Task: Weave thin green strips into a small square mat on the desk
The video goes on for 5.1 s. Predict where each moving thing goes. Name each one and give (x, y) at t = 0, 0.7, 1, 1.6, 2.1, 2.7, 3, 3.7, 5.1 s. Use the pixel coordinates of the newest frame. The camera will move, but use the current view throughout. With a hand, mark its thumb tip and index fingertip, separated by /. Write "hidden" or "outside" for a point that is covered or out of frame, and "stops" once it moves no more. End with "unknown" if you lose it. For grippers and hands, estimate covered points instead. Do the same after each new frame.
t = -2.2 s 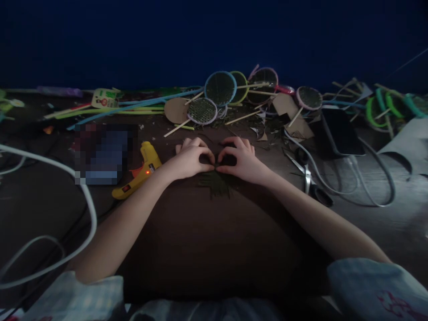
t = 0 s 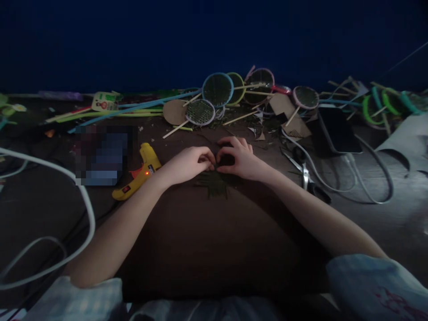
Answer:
left hand: (210, 165)/(215, 165) (210, 166)/(213, 167) (209, 166)/(212, 166) (209, 166)/(212, 167) (209, 166)/(213, 167) (206, 170)/(213, 171) (207, 170)/(213, 171) (216, 173)/(212, 171) (208, 170)/(210, 172)
right hand: (219, 170)/(219, 163) (228, 170)/(234, 168) (218, 169)/(227, 169) (222, 168)/(226, 169) (229, 171)/(233, 170) (229, 169)/(229, 170) (229, 170)/(231, 170) (213, 166)/(217, 170) (222, 163)/(216, 157)

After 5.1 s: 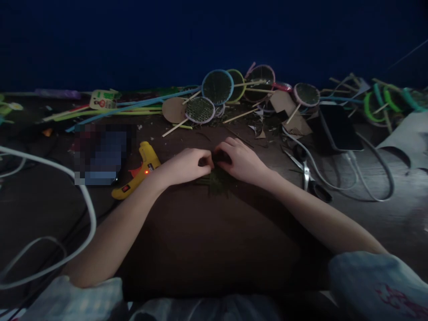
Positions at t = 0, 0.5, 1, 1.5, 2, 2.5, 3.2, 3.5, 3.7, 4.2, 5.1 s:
left hand: (209, 168)/(211, 170) (209, 168)/(211, 170) (208, 169)/(209, 171) (210, 173)/(217, 172) (210, 171)/(218, 167) (216, 165)/(216, 165) (215, 167)/(217, 164) (215, 167)/(213, 165) (215, 168)/(214, 159) (215, 168)/(215, 153) (216, 168)/(220, 167)
right hand: (222, 162)/(216, 156) (221, 162)/(218, 157) (221, 167)/(221, 167) (222, 178)/(222, 176) (223, 163)/(225, 165) (222, 167)/(225, 167) (228, 167)/(228, 165) (227, 166)/(227, 165) (224, 168)/(227, 166) (224, 169)/(228, 169) (225, 170)/(230, 169)

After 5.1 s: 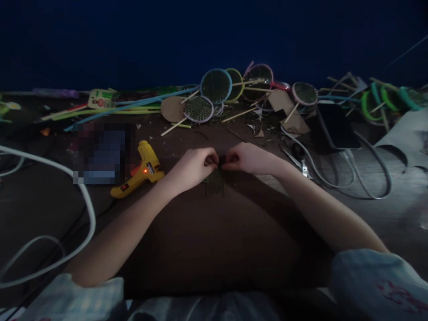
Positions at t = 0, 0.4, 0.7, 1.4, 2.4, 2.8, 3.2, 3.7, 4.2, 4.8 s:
right hand: (224, 168)/(228, 168) (231, 171)/(232, 172) (224, 166)/(223, 168) (229, 164)/(226, 168) (224, 162)/(221, 158) (225, 162)/(217, 156) (224, 161)/(217, 159) (224, 164)/(219, 163) (221, 162)/(219, 161) (226, 160)/(221, 156)

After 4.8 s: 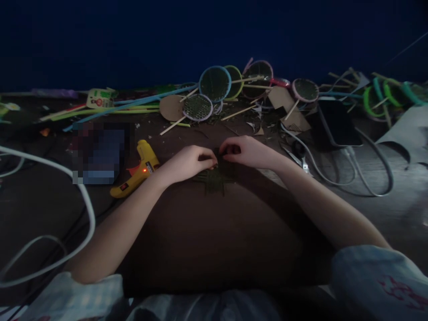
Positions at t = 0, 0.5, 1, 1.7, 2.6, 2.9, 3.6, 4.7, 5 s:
left hand: (217, 162)/(217, 166) (213, 161)/(215, 166) (212, 163)/(214, 166) (212, 163)/(214, 166) (212, 162)/(213, 167) (213, 163)/(213, 166) (213, 162)/(214, 166) (213, 166)/(215, 169) (214, 175)/(217, 169)
right hand: (226, 158)/(220, 155) (223, 158)/(215, 155) (222, 161)/(215, 156) (219, 156)/(213, 153) (221, 156)/(214, 154) (221, 156)/(216, 157) (223, 157)/(217, 153) (224, 165)/(222, 164) (223, 151)/(222, 150)

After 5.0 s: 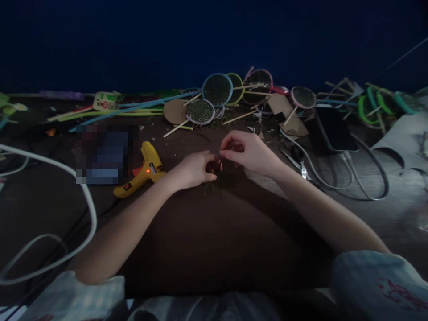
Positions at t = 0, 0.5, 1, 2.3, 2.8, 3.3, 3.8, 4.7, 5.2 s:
left hand: (215, 177)/(219, 171) (217, 175)/(218, 163) (212, 169)/(219, 164) (217, 165)/(219, 168) stops
right hand: (224, 154)/(224, 152) (228, 164)/(230, 166) (228, 165)/(229, 165) (224, 184)/(229, 171) (221, 177)/(225, 164) (224, 167)/(220, 157) (223, 166)/(221, 158) (225, 163)/(227, 160) (223, 167)/(224, 164)

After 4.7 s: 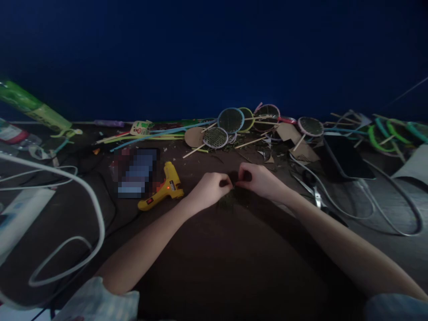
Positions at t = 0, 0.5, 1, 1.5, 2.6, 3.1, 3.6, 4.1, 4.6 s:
left hand: (231, 187)/(233, 190) (230, 186)/(232, 189) (230, 187)/(234, 189) (230, 191)/(232, 191) (229, 185)/(228, 185) (233, 192)/(229, 189) (231, 192)/(230, 190) (231, 190)/(229, 189) (218, 184)/(221, 179)
right hand: (239, 183)/(241, 180) (237, 187)/(238, 184) (236, 191)/(240, 190) (237, 185)/(239, 184) (236, 182)/(239, 179) stops

